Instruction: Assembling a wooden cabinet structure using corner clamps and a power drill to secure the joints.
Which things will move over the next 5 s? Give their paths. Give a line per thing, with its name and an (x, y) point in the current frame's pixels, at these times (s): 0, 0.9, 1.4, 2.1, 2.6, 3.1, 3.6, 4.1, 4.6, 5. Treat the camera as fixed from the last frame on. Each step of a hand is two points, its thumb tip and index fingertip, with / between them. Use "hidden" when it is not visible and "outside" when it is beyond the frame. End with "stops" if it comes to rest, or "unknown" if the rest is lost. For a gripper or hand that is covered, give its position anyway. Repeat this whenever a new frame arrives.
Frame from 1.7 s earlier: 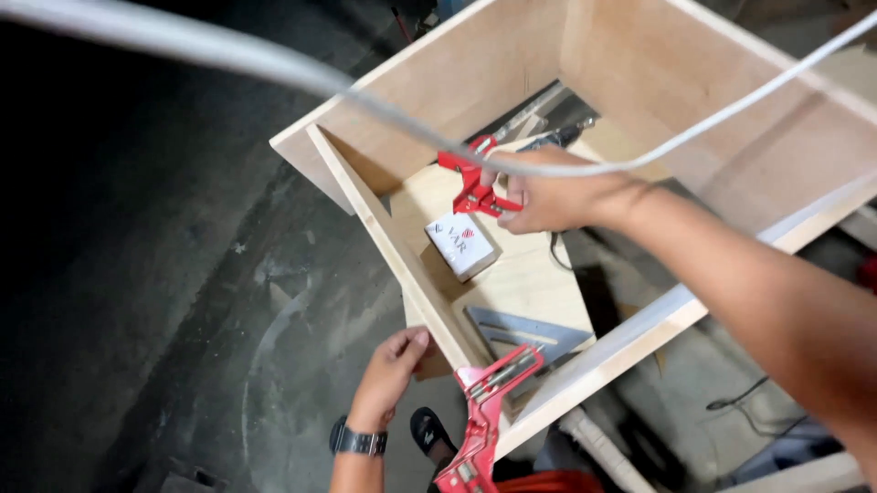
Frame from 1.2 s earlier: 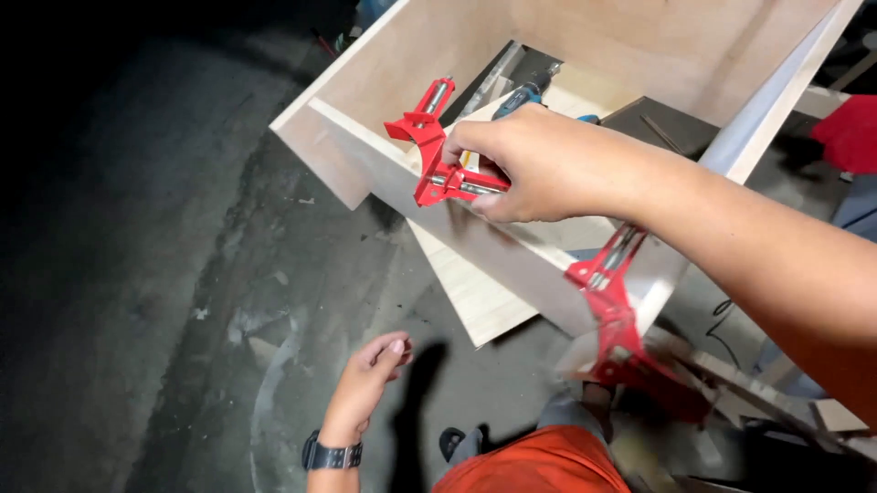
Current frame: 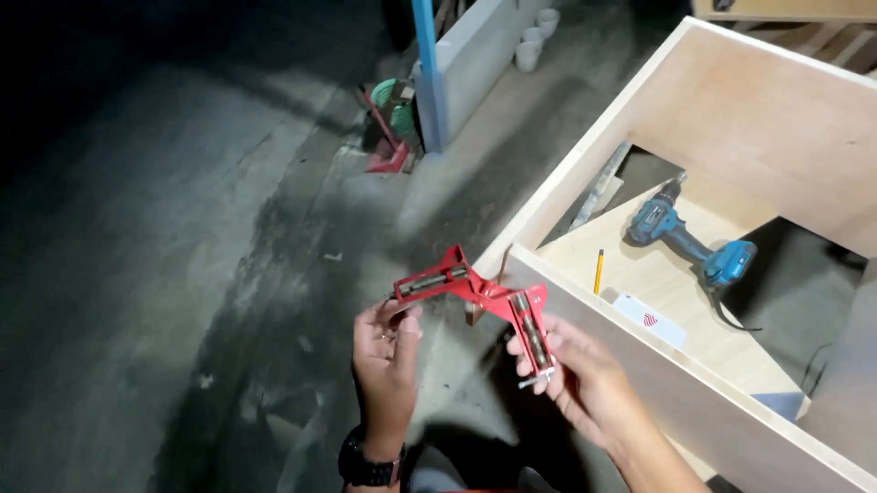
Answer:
red corner clamp: (482, 294) (514, 316) (536, 293) (532, 269) (564, 255) (523, 265) (508, 284) (513, 283) (522, 256) (535, 259)
left hand: (407, 324)/(395, 307) (501, 203)/(514, 217) (516, 199)/(530, 220) (481, 238)/(498, 249) (524, 198)/(550, 207) (562, 193)/(594, 208) (566, 217)/(586, 242) (592, 224)/(581, 236) (594, 223)/(587, 232) (544, 157)/(548, 165)
right hand: (547, 338)/(521, 323) (564, 367)/(545, 335) (575, 365)/(562, 332) (634, 244)/(621, 252) (654, 299)/(623, 301) (468, 260)/(495, 266) (468, 304)/(436, 297) (472, 298)/(437, 292) (509, 295)/(518, 297) (556, 266)/(572, 245)

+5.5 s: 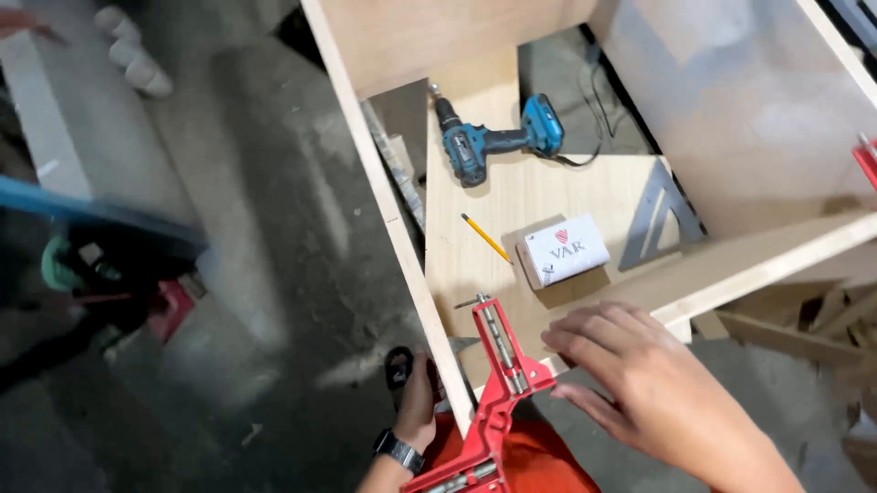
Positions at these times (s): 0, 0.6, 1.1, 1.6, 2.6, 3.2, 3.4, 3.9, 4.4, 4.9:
left hand: (423, 344)/(448, 362) (433, 337)/(458, 350) (436, 340)/(461, 349) (433, 330)/(473, 338) (433, 338)/(451, 339) (435, 340)/(453, 342) (435, 341)/(451, 347) (438, 342)/(456, 368) (439, 344)/(461, 337) (440, 347)/(461, 343)
right hand: (551, 391)/(547, 343) (560, 370)/(543, 347) (572, 381)/(547, 351) (554, 400)/(534, 353) (563, 366)/(532, 356) (562, 368)/(532, 357) (559, 371)/(531, 360) (545, 388)/(525, 354) (548, 390)/(528, 353) (578, 414)/(545, 371)

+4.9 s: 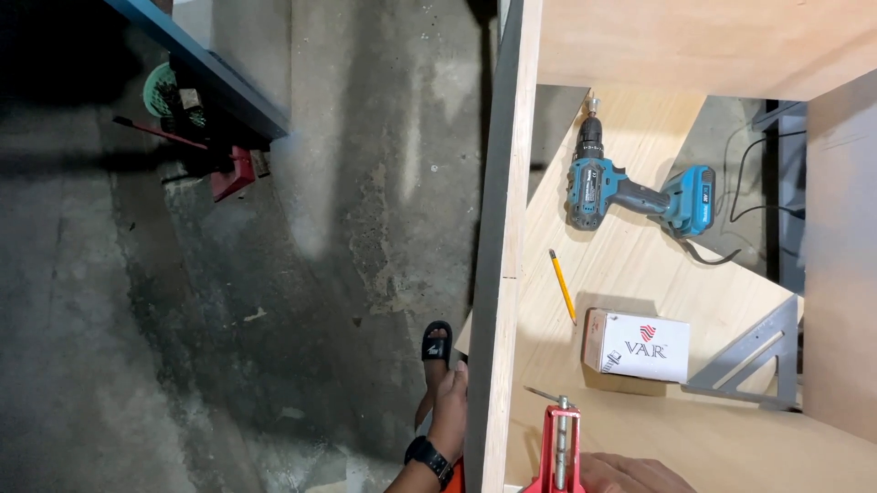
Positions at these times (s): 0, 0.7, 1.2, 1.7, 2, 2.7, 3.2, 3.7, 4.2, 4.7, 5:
left hand: (455, 353)/(476, 358) (461, 359)/(471, 357) (461, 363)/(483, 363) (459, 366)/(478, 374) (455, 369)/(472, 380) (455, 373)/(468, 382) (451, 336)/(465, 346) (456, 355)/(477, 356) (458, 357)/(472, 361) (459, 354)/(465, 362) (457, 356)/(454, 348)
right hand: outside/(556, 461) outside/(551, 462) outside/(545, 477) outside/(551, 459) outside/(547, 473) outside/(555, 467) outside/(560, 463) stops

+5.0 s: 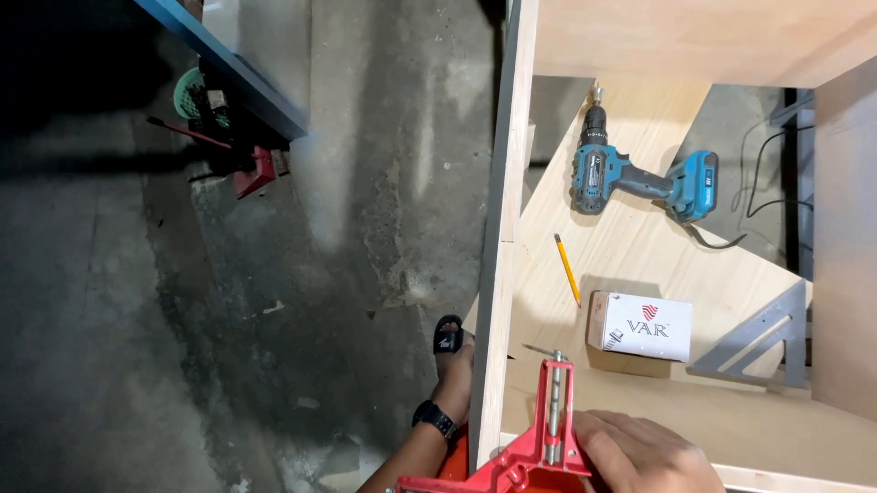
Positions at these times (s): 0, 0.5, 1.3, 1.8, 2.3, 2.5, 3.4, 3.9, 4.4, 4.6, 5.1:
red corner clamp: (528, 449) (528, 449) (528, 449) (528, 449) (528, 449) (528, 449) (516, 469) (513, 454) (517, 451) (516, 462) (513, 475)
left hand: (468, 341)/(466, 335) (463, 404)/(489, 371) (474, 394)/(477, 364) (478, 408)/(476, 352) (475, 404)/(478, 349) (472, 413)/(475, 373) outside/(484, 463) (528, 478)/(474, 449) (531, 458)/(481, 443) (529, 463)/(484, 451) (533, 478)/(442, 481)
right hand: (555, 467)/(561, 423) (586, 460)/(555, 435) (568, 476)/(570, 427) (598, 444)/(554, 420) (595, 444)/(566, 440) (569, 471)/(568, 424) (577, 450)/(598, 431) (568, 451)/(594, 421) (563, 470)/(585, 392) (566, 482)/(573, 383) (596, 484)/(531, 450)

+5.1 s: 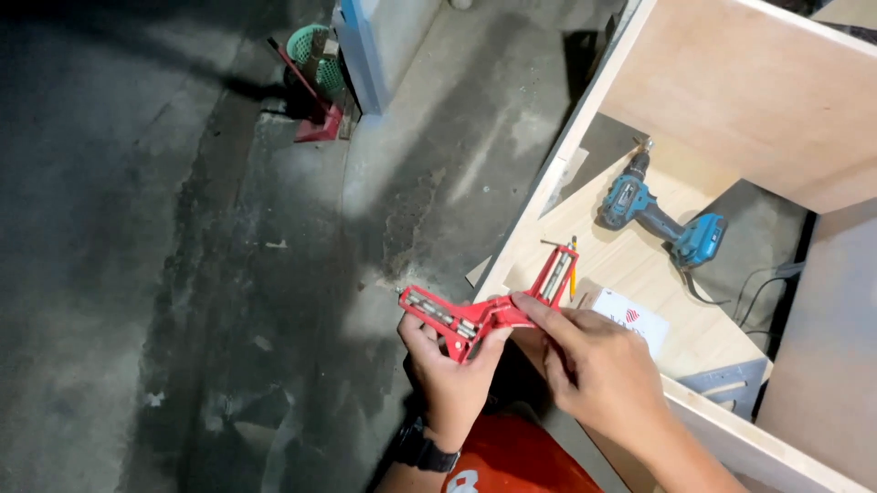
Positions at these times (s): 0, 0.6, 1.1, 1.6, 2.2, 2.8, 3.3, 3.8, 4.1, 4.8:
red corner clamp: (496, 312) (500, 314) (502, 311) (500, 316) (518, 307) (525, 291) (526, 343) (537, 268) (539, 263) (533, 275)
left hand: (508, 328)/(433, 307) (511, 327)/(468, 307) (503, 327)/(480, 300) (505, 328)/(468, 296) (495, 321)/(489, 291) (506, 298)/(514, 259) (477, 365)/(464, 326) (525, 269)/(503, 266) (521, 274)/(500, 267) (519, 304)/(502, 281)
right hand: (559, 346)/(520, 294) (559, 348)/(520, 300) (560, 345)/(521, 300) (557, 340)/(521, 302) (560, 336)/(521, 301) (530, 349)/(525, 300) (524, 397)/(520, 358) (520, 353)/(544, 285) (513, 332)/(548, 275) (535, 333)/(540, 287)

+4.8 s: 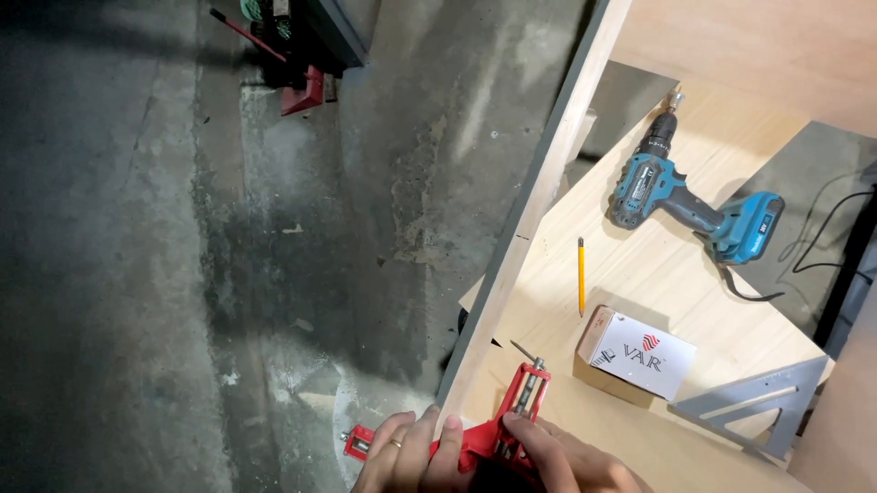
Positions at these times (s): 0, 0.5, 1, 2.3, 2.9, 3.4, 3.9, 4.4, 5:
red corner clamp: (482, 437) (484, 437) (490, 439) (491, 434) (492, 433) (491, 434) (491, 435) (494, 438) (502, 439)
left hand: (477, 447)/(454, 423) (474, 450)/(455, 423) (469, 436)/(475, 408) (479, 458)/(478, 413) (482, 454)/(476, 416) (475, 454)/(476, 416) (472, 459)/(479, 414) (463, 450)/(474, 420) (459, 449)/(471, 422)
right hand: (500, 476)/(504, 417) (498, 463)/(504, 416) (517, 475)/(509, 408) (568, 370)/(516, 336) (559, 383)/(568, 391) (498, 350)/(514, 351) (512, 397)/(538, 335) outside/(469, 420) (314, 438)/(361, 427)

